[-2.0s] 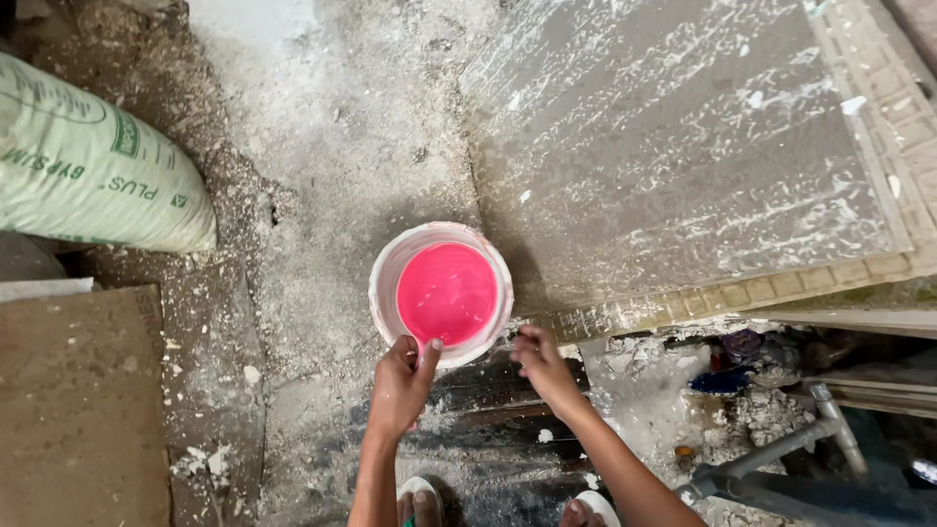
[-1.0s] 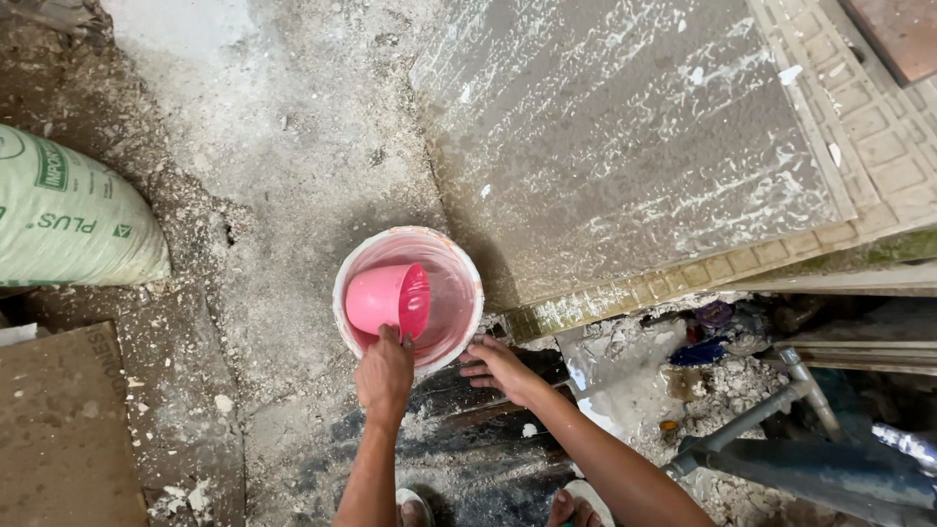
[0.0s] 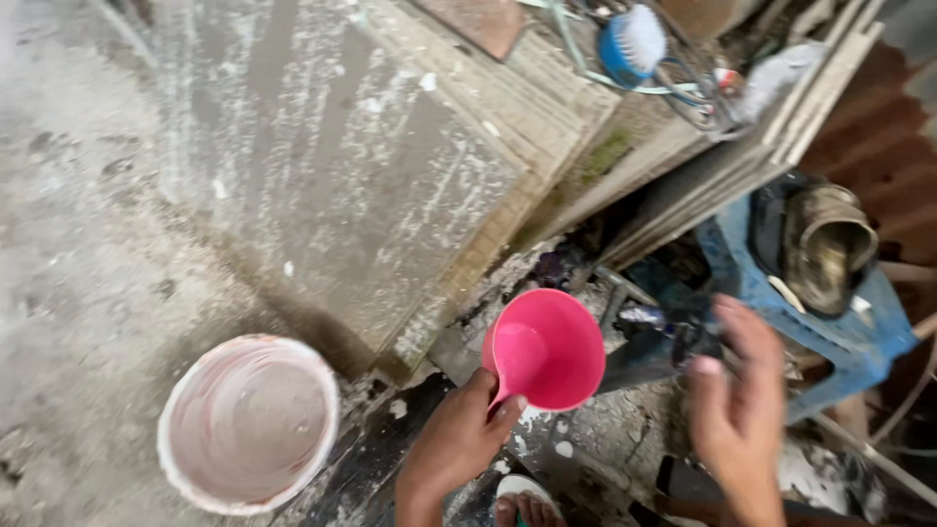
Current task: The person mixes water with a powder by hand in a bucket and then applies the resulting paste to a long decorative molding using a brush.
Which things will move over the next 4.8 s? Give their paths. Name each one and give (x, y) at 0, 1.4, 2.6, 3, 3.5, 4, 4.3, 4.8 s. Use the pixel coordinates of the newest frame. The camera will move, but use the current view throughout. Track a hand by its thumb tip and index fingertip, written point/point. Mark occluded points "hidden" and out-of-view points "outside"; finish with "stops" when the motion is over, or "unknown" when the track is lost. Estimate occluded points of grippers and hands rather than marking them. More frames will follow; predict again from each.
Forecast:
pink plastic water dipper: (543, 350) (548, 317) (559, 318) stops
left hand: (523, 408)/(501, 416) (549, 389)/(545, 391) (547, 383)/(548, 392) (546, 383)/(549, 392) (544, 385)/(547, 394) (541, 385)/(544, 392) (542, 386)/(546, 395) (541, 387)/(548, 399)
right hand: (708, 367)/(721, 318) (650, 317)/(686, 332) (687, 324)/(649, 309) (685, 323)/(650, 310) (684, 324)/(651, 310) (682, 326)/(645, 315) (685, 331)/(647, 332) (698, 342)/(664, 364)

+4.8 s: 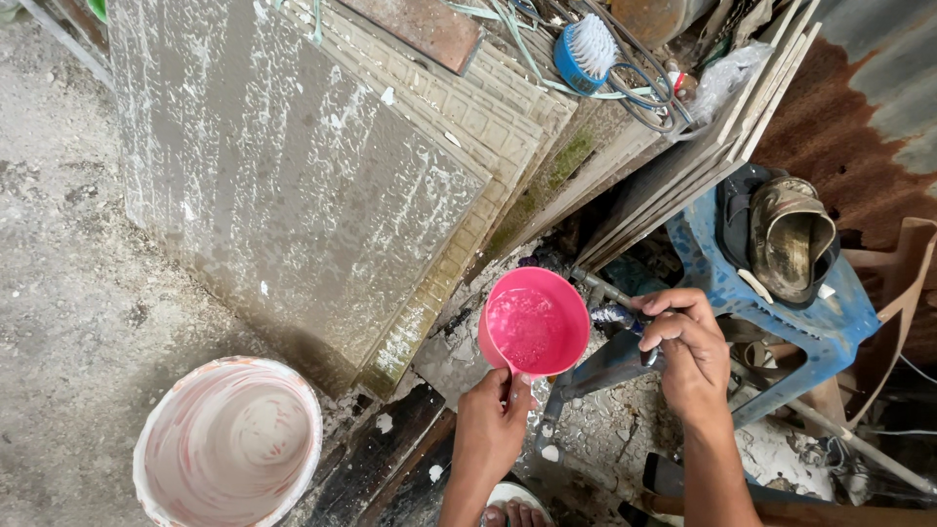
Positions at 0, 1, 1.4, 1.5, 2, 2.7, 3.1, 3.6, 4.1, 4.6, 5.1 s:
pink plastic water dipper: (534, 322) (538, 326) (533, 328) (520, 333) (237, 456) outside (193, 461) (359, 91) outside stops
white plaster-stained bucket: (228, 442) (228, 442) (228, 442) (228, 442) (228, 442) (235, 450) (267, 438) (345, 452) (410, 454) (147, 509) hidden
left hand: (524, 387)/(531, 398) (527, 389)/(535, 399) (516, 394)/(516, 412) (496, 403)/(489, 427) outside outside outside (241, 232)/(288, 153) unknown
right hand: (671, 332)/(641, 356) (652, 363)/(632, 343) (704, 422)/(694, 397) (671, 442)/(676, 420) (376, 446)/(370, 425) (320, 456)/(336, 418) (358, 443)/(360, 417) (459, 465)/(434, 439) (525, 481)/(509, 453) (518, 480)/(492, 409) unknown

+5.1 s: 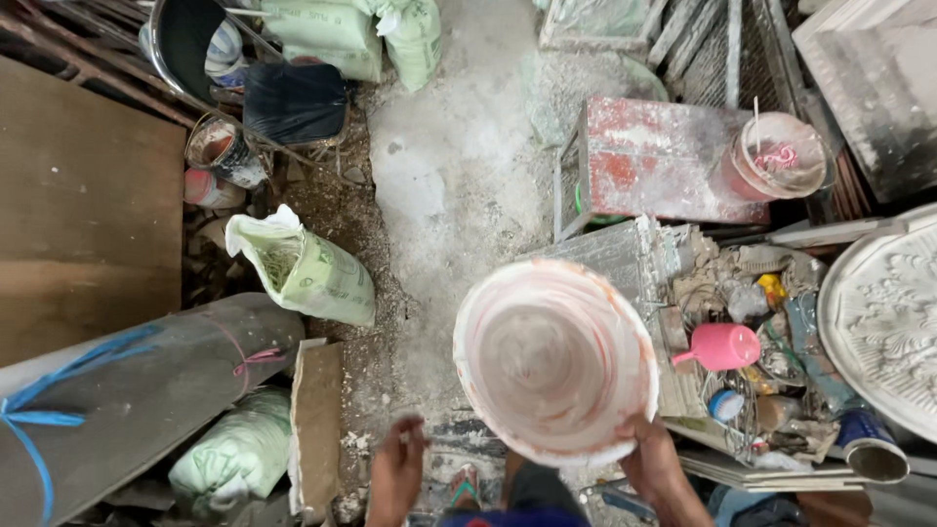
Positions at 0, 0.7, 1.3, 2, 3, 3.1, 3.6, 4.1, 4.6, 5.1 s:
white plaster-stained bucket: (556, 362) (521, 63) outside outside outside outside outside outside outside outside
left hand: (420, 445)/(422, 434) (458, 75)/(466, 93) outside outside outside outside outside outside outside outside
right hand: (621, 444)/(610, 414) (576, 175)/(577, 168) outside outside outside outside outside outside outside outside

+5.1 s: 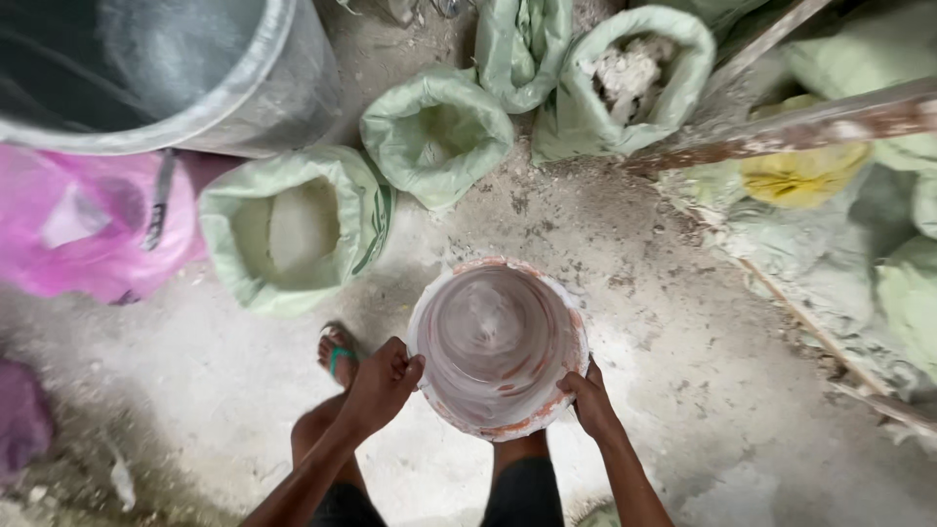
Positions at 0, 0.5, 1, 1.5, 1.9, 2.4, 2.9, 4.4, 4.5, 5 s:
white plaster-stained bucket: (498, 348) (453, 285) (417, 283) stops
open light green sack of powder: (293, 231) (293, 231) (293, 231) (320, 216) (325, 236) (321, 238) (322, 246) (319, 242) (319, 240) (323, 249)
left hand: (421, 364)/(401, 378) (415, 303)/(409, 311) (361, 345)/(367, 317) (293, 252)/(273, 243) (289, 270)/(274, 260) (290, 272)/(272, 259) (289, 270)/(269, 256) (292, 268)/(269, 257) (292, 268)/(263, 251) (285, 280)/(283, 256)
right hand: (565, 390)/(564, 359) (509, 306)/(506, 284) (487, 259)/(500, 233) (326, 222)/(334, 200) (342, 237)/(358, 236) (301, 198)/(306, 190) (308, 258)/(324, 262) (447, 258)/(457, 248) (436, 262)/(453, 269) (300, 202)/(303, 187)

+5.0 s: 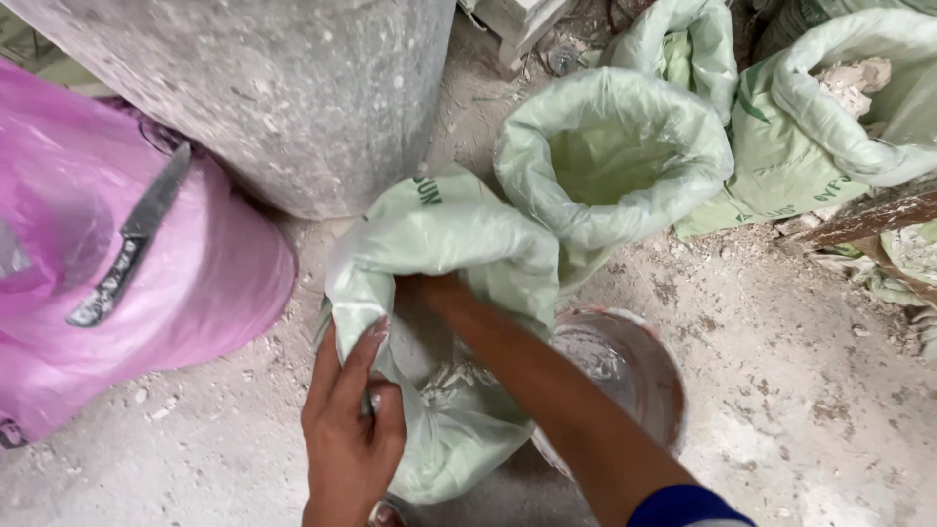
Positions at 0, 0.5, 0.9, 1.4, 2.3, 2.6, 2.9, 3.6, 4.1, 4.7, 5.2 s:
open light green sack of powder: (442, 329) (446, 325) (438, 326) (422, 324) (423, 320) (422, 319) (389, 286) (452, 315) (450, 321) (452, 326) (444, 315)
left hand: (371, 385)/(383, 330) (370, 377)/(373, 321) (364, 373)/(364, 314) (361, 376)/(365, 320) (393, 372)/(347, 306) (361, 370)/(327, 311) (301, 339)/(268, 283) (402, 378)/(332, 311) (391, 379)/(325, 313) (401, 371)/(341, 309) (383, 357)/(333, 300)
right hand: (372, 280)/(373, 265) (392, 371)/(409, 373) (392, 335)/(391, 343) (564, 313)/(538, 328) (582, 386)/(593, 394) (560, 322)/(554, 319) (487, 276)/(482, 274) (428, 260)/(444, 237) (374, 361)/(383, 356) (381, 388)/(387, 378) (469, 316)/(449, 342)

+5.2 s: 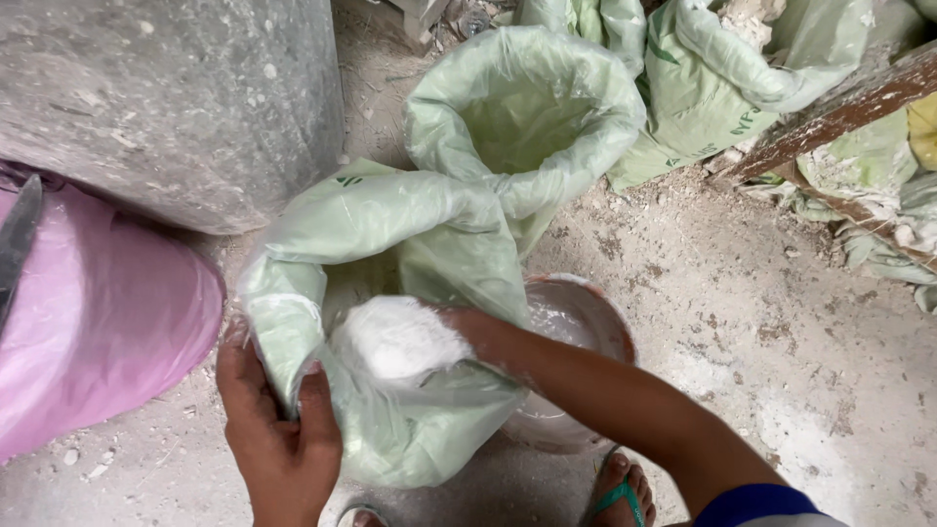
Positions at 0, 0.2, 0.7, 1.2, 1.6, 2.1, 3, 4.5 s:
open light green sack of powder: (384, 319) (379, 319) (376, 319) (377, 320) (396, 325) (393, 347) (370, 319) (308, 297)
left hand: (311, 382)/(245, 333) (304, 377)/(232, 330) (301, 371)/(230, 324) (299, 372)/(230, 326) (333, 385)/(270, 330) (333, 398)/(272, 345) (296, 374)/(227, 333) (155, 345)/(75, 325)
right hand: (413, 314)/(399, 343) (445, 370)/(434, 368) (599, 323)/(557, 302) (563, 336)/(561, 326) (383, 341)/(379, 340) (302, 384)/(286, 351) (552, 303)/(517, 306) (355, 212)/(357, 195)

